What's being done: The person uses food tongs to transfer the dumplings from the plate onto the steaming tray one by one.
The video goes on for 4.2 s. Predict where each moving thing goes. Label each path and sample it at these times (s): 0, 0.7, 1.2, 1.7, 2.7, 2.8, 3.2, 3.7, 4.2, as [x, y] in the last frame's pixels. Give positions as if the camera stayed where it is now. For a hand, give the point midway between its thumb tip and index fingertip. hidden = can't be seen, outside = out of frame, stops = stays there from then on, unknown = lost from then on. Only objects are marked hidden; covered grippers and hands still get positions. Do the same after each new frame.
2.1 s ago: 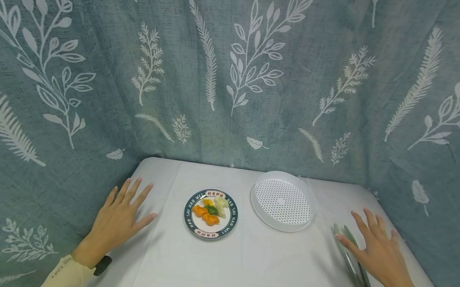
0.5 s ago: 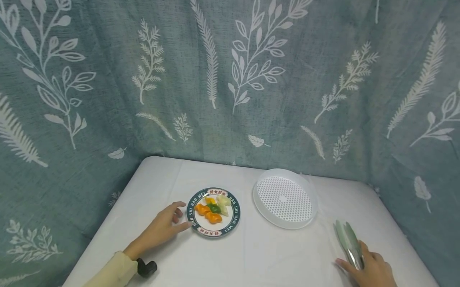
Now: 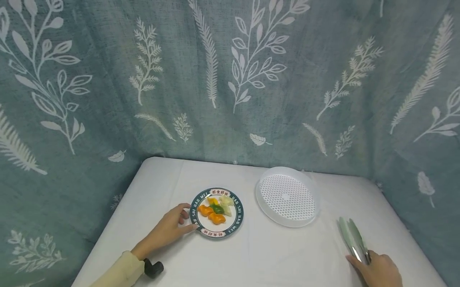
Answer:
green-tipped metal tongs: [356, 242] [351, 233] [341, 223] [323, 219] [283, 220] [281, 220] [269, 224] [253, 228] [243, 227]
right hand: [356, 258] [358, 238] [347, 228] [328, 224] [292, 223] [289, 224] [279, 227] [265, 230] [256, 229]

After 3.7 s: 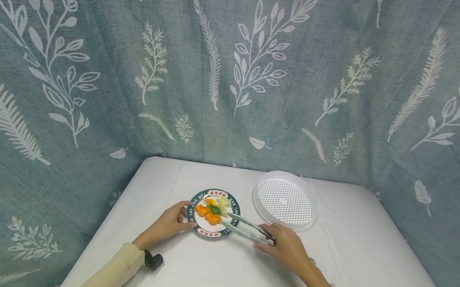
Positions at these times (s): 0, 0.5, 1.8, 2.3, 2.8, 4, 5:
green-tipped metal tongs: [249, 229] [239, 227] [238, 226] [249, 221] [264, 215] [301, 207] [305, 206]
orange dumpling: [213, 218] [213, 218] [219, 216] [229, 209] [243, 200] [284, 192] [290, 193]
right hand: [261, 232] [251, 232] [251, 229] [261, 224] [274, 218] [310, 212] [315, 211]

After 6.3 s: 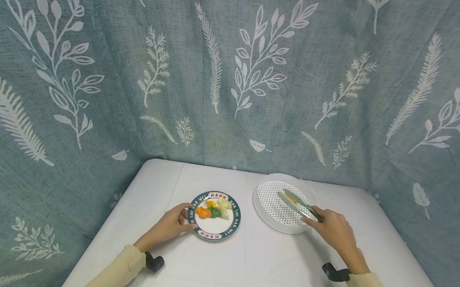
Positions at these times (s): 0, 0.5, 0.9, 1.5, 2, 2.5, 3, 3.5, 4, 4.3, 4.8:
green-tipped metal tongs: [300, 206] [287, 206] [275, 207] [260, 210] [247, 210] [242, 211] [241, 210] [240, 210] [245, 209] [254, 206] [268, 203]
pale white dumpling: [224, 203] [224, 203] [224, 203] [224, 203] [224, 203] [224, 203] [225, 202] [224, 202] [228, 197] [235, 193] [248, 189]
right hand: [310, 211] [296, 210] [285, 210] [270, 212] [259, 213] [254, 218] [254, 215] [253, 218] [257, 212] [264, 209] [279, 208]

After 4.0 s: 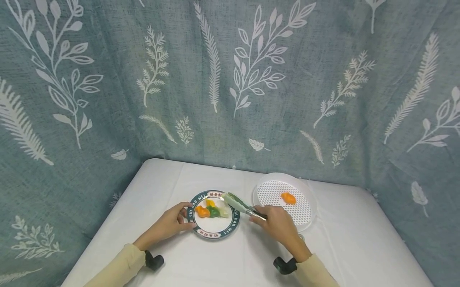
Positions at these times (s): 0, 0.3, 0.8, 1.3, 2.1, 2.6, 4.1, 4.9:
green-tipped metal tongs: [244, 207] [253, 205] [267, 202] [284, 200] [291, 203] [292, 202] [256, 217] [242, 221]
pale white dumpling: [227, 196] [234, 192] [247, 187] [266, 186] [276, 193] stops
right hand: [256, 211] [263, 208] [277, 206] [294, 205] [301, 208] [302, 207] [267, 219] [254, 222]

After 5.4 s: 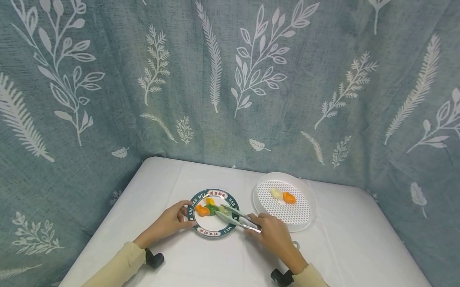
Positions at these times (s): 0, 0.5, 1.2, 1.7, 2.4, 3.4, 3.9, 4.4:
green-tipped metal tongs: [239, 218] [242, 220] [250, 218] [247, 222] [248, 221] [262, 216] [283, 211] [300, 216]
pale white dumpling: [224, 210] [226, 211] [232, 206] [228, 213] [229, 213] [241, 203] [261, 196] [279, 197]
right hand: [251, 221] [254, 223] [261, 220] [259, 224] [261, 225] [273, 219] [292, 216] [310, 221]

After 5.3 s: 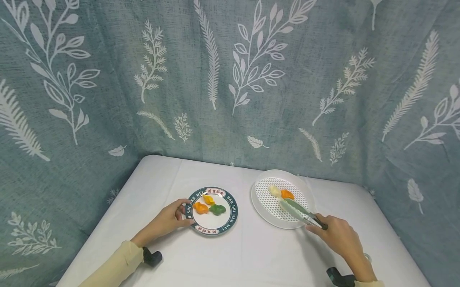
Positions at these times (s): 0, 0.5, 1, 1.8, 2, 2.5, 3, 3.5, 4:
green-tipped metal tongs: [303, 214] [301, 211] [284, 213] [260, 214] [253, 212] [243, 212] [236, 218] [235, 217] [239, 214]
right hand: [312, 219] [311, 216] [294, 217] [270, 215] [265, 215] [255, 216] [249, 220] [247, 220] [250, 217]

